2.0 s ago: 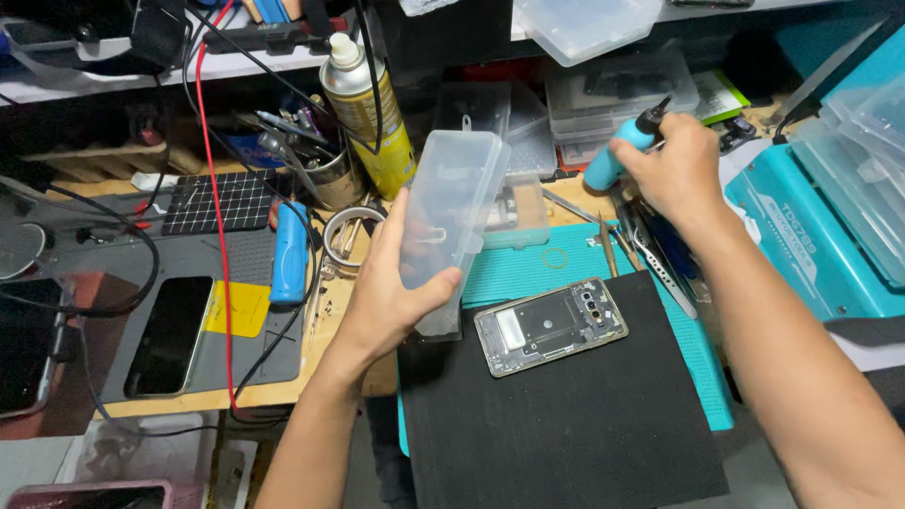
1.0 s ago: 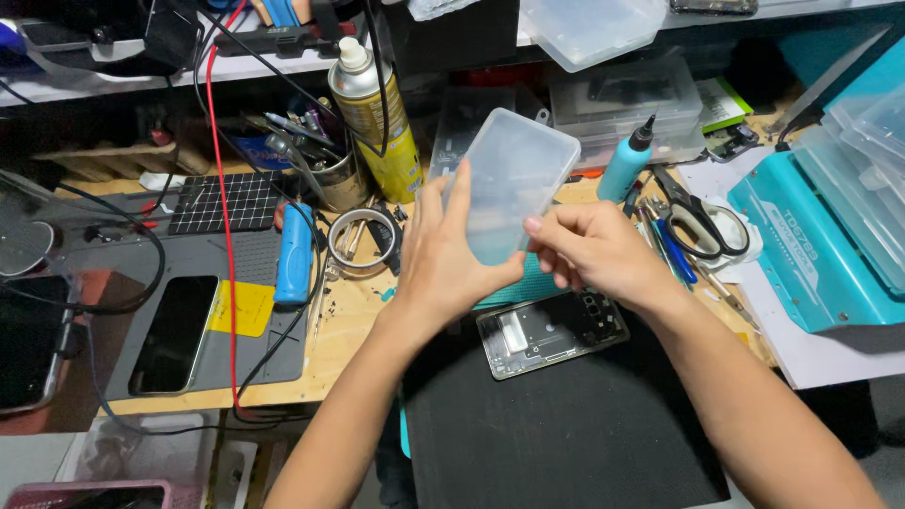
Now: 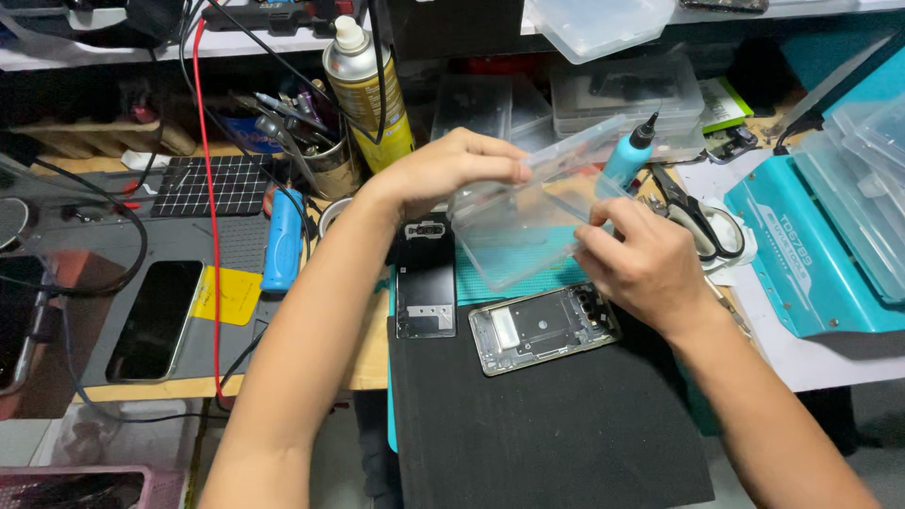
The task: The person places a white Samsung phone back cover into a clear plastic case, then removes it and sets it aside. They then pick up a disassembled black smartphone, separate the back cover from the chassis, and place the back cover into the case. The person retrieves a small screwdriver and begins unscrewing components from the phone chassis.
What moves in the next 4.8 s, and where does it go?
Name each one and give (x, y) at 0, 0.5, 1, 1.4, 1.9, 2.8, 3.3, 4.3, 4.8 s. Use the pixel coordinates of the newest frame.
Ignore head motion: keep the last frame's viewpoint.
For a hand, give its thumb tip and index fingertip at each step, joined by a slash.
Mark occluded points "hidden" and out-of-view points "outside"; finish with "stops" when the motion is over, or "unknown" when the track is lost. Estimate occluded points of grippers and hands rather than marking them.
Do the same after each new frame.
clear hinged plastic case: (537, 209) (527, 206) (527, 211) (528, 226) (546, 231) (543, 205) (517, 189) (495, 174) (516, 173)
clear plastic box with dark phone parts: (471, 110) (471, 110) (471, 110) (462, 125) (472, 120) (500, 103) (498, 100) (498, 100) hidden
left hand: (519, 174)/(534, 170) (488, 116)/(489, 105) (510, 150)/(494, 89) (445, 193)/(460, 137) (478, 176)/(467, 154) (492, 90)/(507, 85) (487, 102)/(486, 81) (498, 167)/(499, 134) (555, 370)/(542, 298)
right hand: (577, 249)/(585, 234) (586, 279)/(592, 281) (570, 250)/(567, 251) (584, 255)/(584, 256) (582, 267)/(587, 267) (568, 254)/(576, 252) (564, 251)/(558, 245) (550, 238)/(551, 215) (664, 273)/(662, 258)

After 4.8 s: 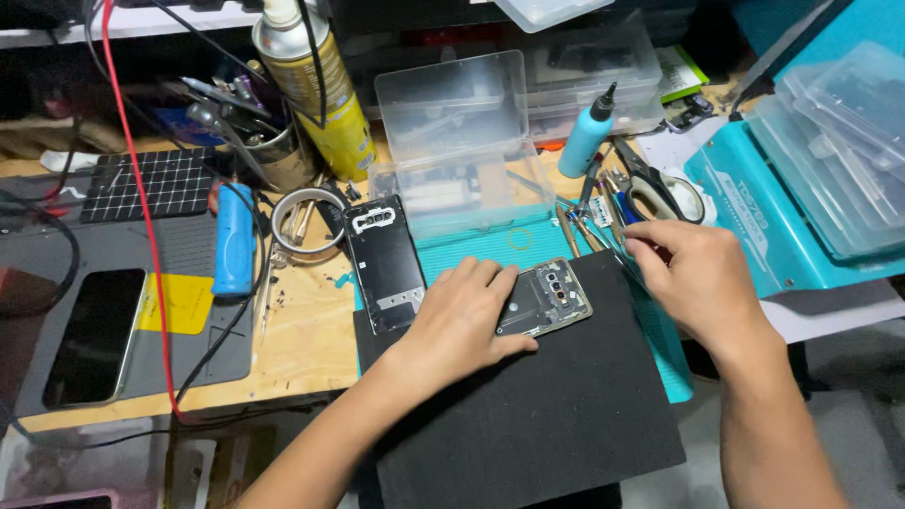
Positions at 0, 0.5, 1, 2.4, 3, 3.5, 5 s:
phone back cover with black interior: (386, 263) (386, 263) (386, 263) (386, 263) (386, 263) (386, 263) (361, 299)
small metal screwdriver: (567, 232) (567, 232) (589, 190) (580, 243) (572, 228) (571, 218) (505, 214)
black foam mat: (515, 389) (515, 389) (515, 389) (518, 377) (518, 368) (503, 352) (499, 349)
left hand: (529, 350)/(512, 279) (518, 346)/(514, 266) (547, 386)/(556, 313) (363, 313)/(346, 302) (370, 318)/(340, 256) (356, 287)/(332, 237) (410, 346)/(343, 280)
right hand: (630, 245)/(627, 230) (590, 235)/(593, 227) (582, 217)/(596, 219) (579, 276)/(609, 259) (564, 257)/(584, 248) (561, 243)/(579, 236) (517, 214)/(513, 212)

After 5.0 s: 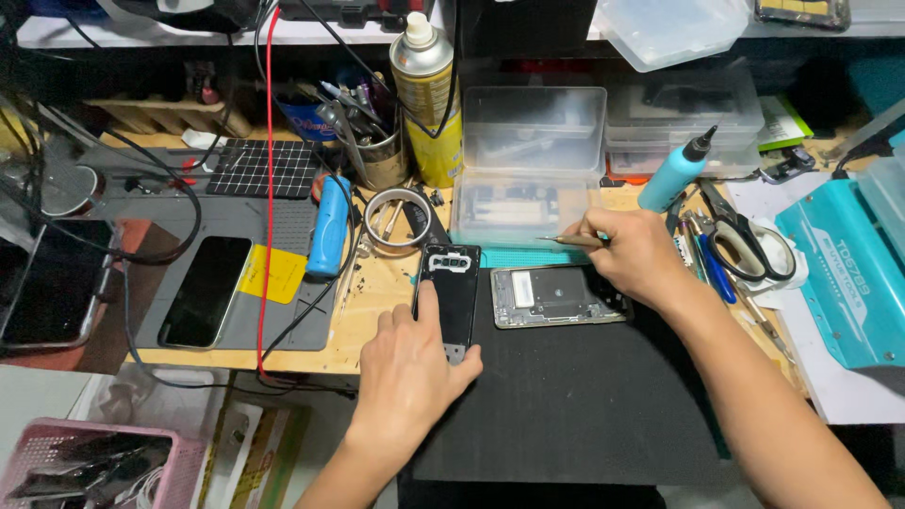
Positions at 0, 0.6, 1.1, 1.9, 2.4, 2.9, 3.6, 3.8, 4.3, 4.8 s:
phone back cover with black interior: (448, 300) (530, 186) (542, 122) (536, 141) stops
opened smartphone chassis: (561, 296) (561, 296) (561, 296) (567, 290) (542, 308) (538, 313) stops
small metal screwdriver: (581, 242) (626, 246) (597, 250) (667, 260) (639, 272) (593, 269) (591, 269) (595, 266) (602, 259) (600, 274)
left hand: (473, 352)/(422, 281) (473, 243)/(484, 168) (511, 144)/(527, 98) (561, 334)/(565, 255) (553, 359)/(554, 278) (561, 309)/(567, 281) (564, 306)/(564, 280) (569, 294)/(570, 283) (536, 267)/(532, 265) (596, 229)/(594, 221)
right hand: (592, 243)/(589, 242) (612, 250)/(639, 253) (611, 249)/(612, 244) (672, 270)/(675, 256) (632, 281)/(624, 269) (597, 277)/(605, 227) (581, 272)/(591, 232) (588, 267)/(598, 231) (587, 270)/(604, 233) (579, 275)/(589, 245)

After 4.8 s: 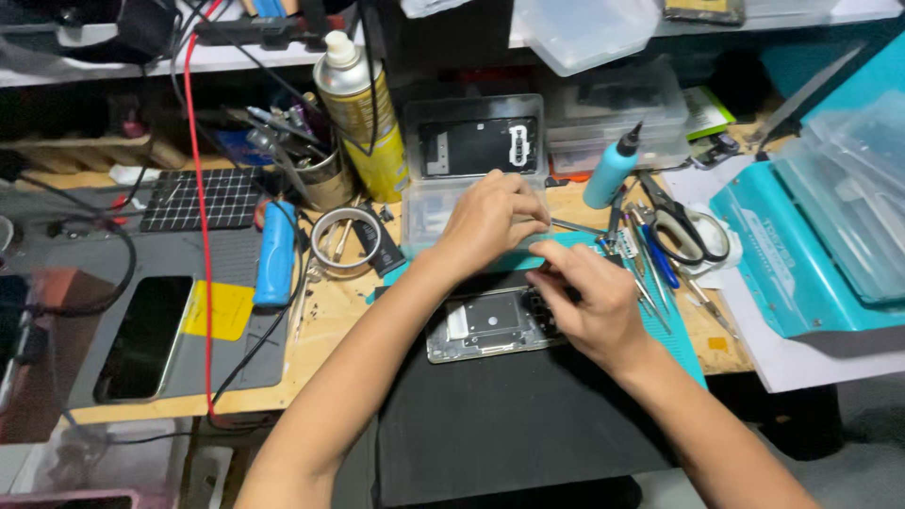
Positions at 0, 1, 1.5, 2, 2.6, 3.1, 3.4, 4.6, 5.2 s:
small metal screwdriver: (549, 273) (537, 265) (530, 265) (532, 267) (532, 266) (530, 267) (536, 267) (538, 262) (546, 258)
left hand: (544, 228)/(541, 220) (531, 294)/(524, 278) (524, 289)/(527, 275) (527, 293)/(528, 280) (510, 293)/(512, 274) (513, 295)/(511, 277) (511, 293)/(513, 275) (514, 292)/(514, 273) (508, 357)/(500, 278)
right hand: (529, 276)/(534, 246) (539, 270)/(535, 232) (534, 269)/(529, 230) (531, 274)/(529, 233) (536, 277)/(529, 224) (531, 277)/(529, 219) (533, 276)/(531, 220) (534, 278)/(534, 216) (532, 279)/(538, 214)

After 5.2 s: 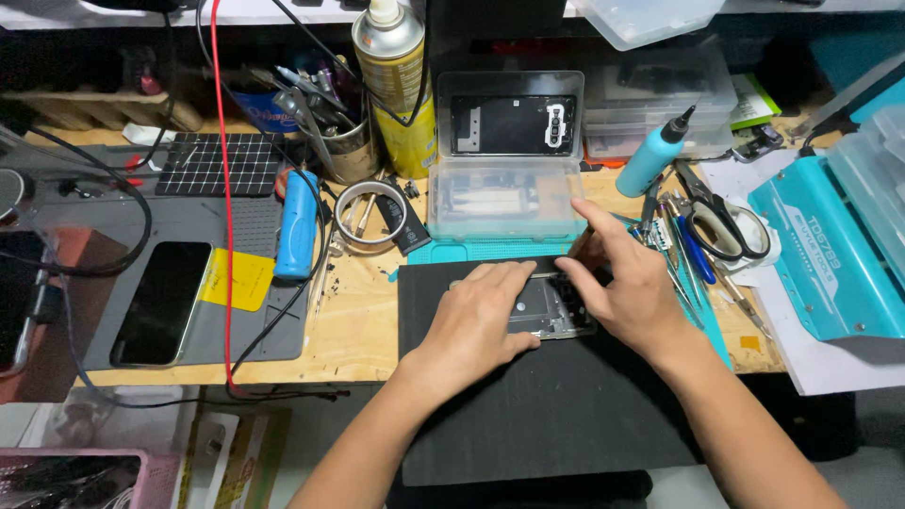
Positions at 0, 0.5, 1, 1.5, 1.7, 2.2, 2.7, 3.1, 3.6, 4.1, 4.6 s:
small metal screwdriver: (581, 246) (581, 245) (594, 237) (570, 148) (580, 150) (610, 267) (588, 288) (585, 288) (575, 283) stops
left hand: (533, 345)/(530, 264) (532, 346)/(529, 265) (533, 344)/(528, 266) (533, 344)/(527, 264) (533, 343)/(527, 264) (533, 347)/(537, 265) (552, 348)/(562, 278) (553, 348)/(557, 297) (554, 344)/(549, 283) (554, 344)/(547, 286) (553, 341)/(551, 278)
right hand: (563, 267)/(577, 199) (565, 265)/(579, 200) (575, 262)/(599, 190) (561, 156)/(567, 150) (573, 162)/(582, 154) (600, 281)/(617, 231) (584, 300)/(598, 250) (581, 300)/(591, 249) (561, 291)/(567, 252) (560, 284)/(561, 247) (565, 289)/(568, 245)

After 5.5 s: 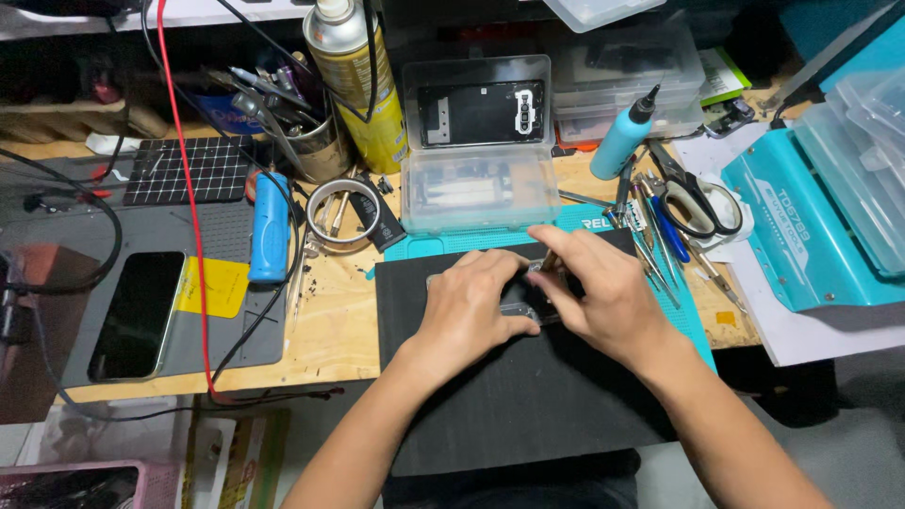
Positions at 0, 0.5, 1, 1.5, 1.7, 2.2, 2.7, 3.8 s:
left hand: (532, 330)/(521, 272) (532, 329)/(520, 270) (532, 329)/(520, 273) (533, 329)/(520, 273) (533, 331)/(520, 271) (533, 330)/(521, 271) (532, 329)/(521, 271) (511, 334)/(496, 265)
right hand: (539, 284)/(529, 234) (540, 283)/(530, 228) (542, 284)/(530, 228) (542, 281)/(532, 227) (542, 280)/(534, 222) (543, 279)/(536, 220) (544, 278)/(539, 220) (542, 282)/(544, 216)

